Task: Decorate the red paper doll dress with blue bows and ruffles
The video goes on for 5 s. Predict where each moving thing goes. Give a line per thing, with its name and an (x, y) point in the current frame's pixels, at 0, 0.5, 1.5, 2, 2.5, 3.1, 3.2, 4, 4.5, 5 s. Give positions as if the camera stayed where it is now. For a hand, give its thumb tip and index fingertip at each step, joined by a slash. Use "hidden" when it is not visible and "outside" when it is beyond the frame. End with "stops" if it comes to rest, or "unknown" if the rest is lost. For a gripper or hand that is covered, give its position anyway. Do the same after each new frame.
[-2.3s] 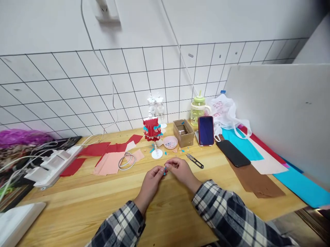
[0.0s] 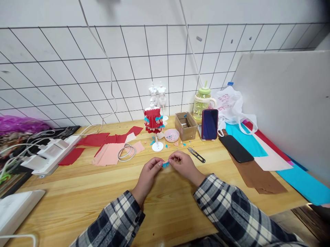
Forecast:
left hand: (164, 163)/(163, 164) (166, 164)/(164, 167) (167, 168)/(165, 171) (167, 169)/(165, 171) (166, 166)/(165, 166) (166, 164)/(166, 162) (167, 166)/(165, 163) (167, 167)/(166, 166) (165, 165)/(164, 167) (168, 169)/(168, 172)
right hand: (170, 161)/(169, 162) (167, 162)/(166, 159) (169, 165)/(169, 166) (168, 167)/(168, 168) (167, 166)/(167, 165) (168, 162)/(168, 164) (168, 161)/(168, 163) (168, 164)/(169, 164) (172, 158)/(171, 158) (184, 144)/(184, 144)

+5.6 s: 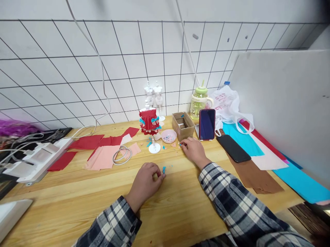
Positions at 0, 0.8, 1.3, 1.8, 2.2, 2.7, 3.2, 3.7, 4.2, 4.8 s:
small blue paper bow piece: (164, 170) hidden hidden (167, 171) (167, 171) (167, 171) (167, 171) (160, 174) (157, 173) (152, 161)
thin blue paper strip: (180, 145) (169, 157) (160, 167) (161, 169) (162, 168) (163, 166) (169, 167) (168, 170) (169, 183) hidden
left hand: (164, 175)/(160, 178) (160, 168)/(160, 168) (158, 166)/(158, 169) (158, 166)/(159, 168) (160, 169)/(161, 171) (158, 166)/(158, 169) (164, 170)/(168, 167) (158, 174)/(158, 167) (157, 174)/(156, 173) (153, 163)/(150, 161)
right hand: (182, 146)/(181, 144) (163, 167)/(163, 167) (164, 169)/(164, 168) (171, 167)/(174, 169) (160, 171)/(160, 168) (165, 168)/(165, 167) (166, 167)/(165, 164) (168, 167)/(165, 165) (169, 167)/(166, 165) (169, 182)/(168, 183)

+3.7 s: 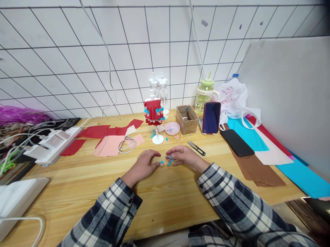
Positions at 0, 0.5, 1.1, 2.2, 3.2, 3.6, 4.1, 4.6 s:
small blue paper bow piece: (162, 163) (160, 161) (155, 150) (164, 154) (164, 155) (166, 156) (165, 156) (164, 154)
thin blue paper strip: (170, 159) (171, 171) hidden (166, 163) stops
left hand: (160, 163)/(161, 157) (159, 162)/(158, 162) (156, 152)/(153, 150) (166, 158)/(163, 156) (165, 156)/(161, 154) (165, 158)/(163, 157) (165, 158)/(163, 156) (163, 156)/(160, 153)
right hand: (170, 156)/(167, 154) (171, 157)/(169, 155) (171, 171)/(169, 172) (165, 158)/(167, 155) (165, 160)/(168, 152) (166, 160)/(169, 152) (165, 161)/(168, 153) (164, 159)/(164, 152)

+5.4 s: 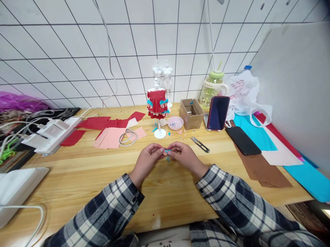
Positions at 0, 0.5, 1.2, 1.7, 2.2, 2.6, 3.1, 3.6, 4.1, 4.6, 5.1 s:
thin blue paper strip: (169, 158) (169, 158) (168, 160) (169, 158) (170, 157) hidden hidden hidden (178, 149) hidden hidden
left hand: (164, 150)/(162, 149) (165, 155)/(167, 153) (166, 153)/(165, 153) (167, 151)/(165, 152) (167, 152)/(165, 153) (167, 153)/(165, 154) (167, 154)/(167, 156) (168, 155)/(167, 157) (165, 150)/(168, 152) (168, 156)/(169, 161) (167, 156)/(166, 151)
right hand: (166, 154)/(167, 150) (166, 154)/(167, 150) (166, 154)/(169, 145) (167, 153)/(167, 150) (167, 152)/(167, 149) (167, 155)/(167, 155) (168, 154)/(168, 155) (168, 155)/(168, 156) (180, 145)/(173, 144) (169, 155)/(164, 152) (172, 152)/(171, 151)

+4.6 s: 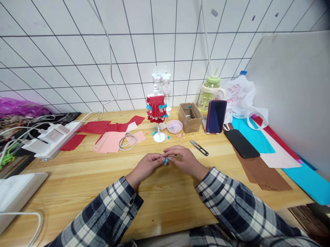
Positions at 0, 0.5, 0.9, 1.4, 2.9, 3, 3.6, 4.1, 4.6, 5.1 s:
small blue paper bow piece: (166, 161) (167, 155) (168, 157) (168, 159) (167, 158) (167, 157) (166, 156) (167, 155) (168, 154) (168, 157)
left hand: (167, 159)/(168, 164) (167, 160)/(166, 154) (166, 158)/(165, 157) (166, 160)/(166, 159) (166, 159)/(161, 155) (166, 158)/(160, 154) (167, 158)/(165, 158) (166, 156)/(165, 159) (168, 158)/(167, 159) (170, 159)/(168, 161)

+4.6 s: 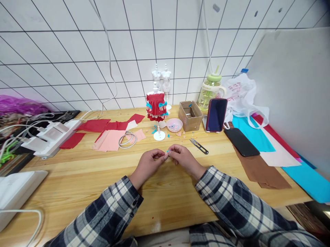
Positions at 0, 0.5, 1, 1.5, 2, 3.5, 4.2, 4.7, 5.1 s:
right hand: (167, 153)/(169, 153) (167, 153)/(168, 154) (169, 153)/(170, 155) (168, 154)/(168, 155) (171, 153)/(171, 154) (167, 156)/(168, 157) (168, 156)/(168, 158) (166, 160)/(169, 161) (167, 158)/(167, 159)

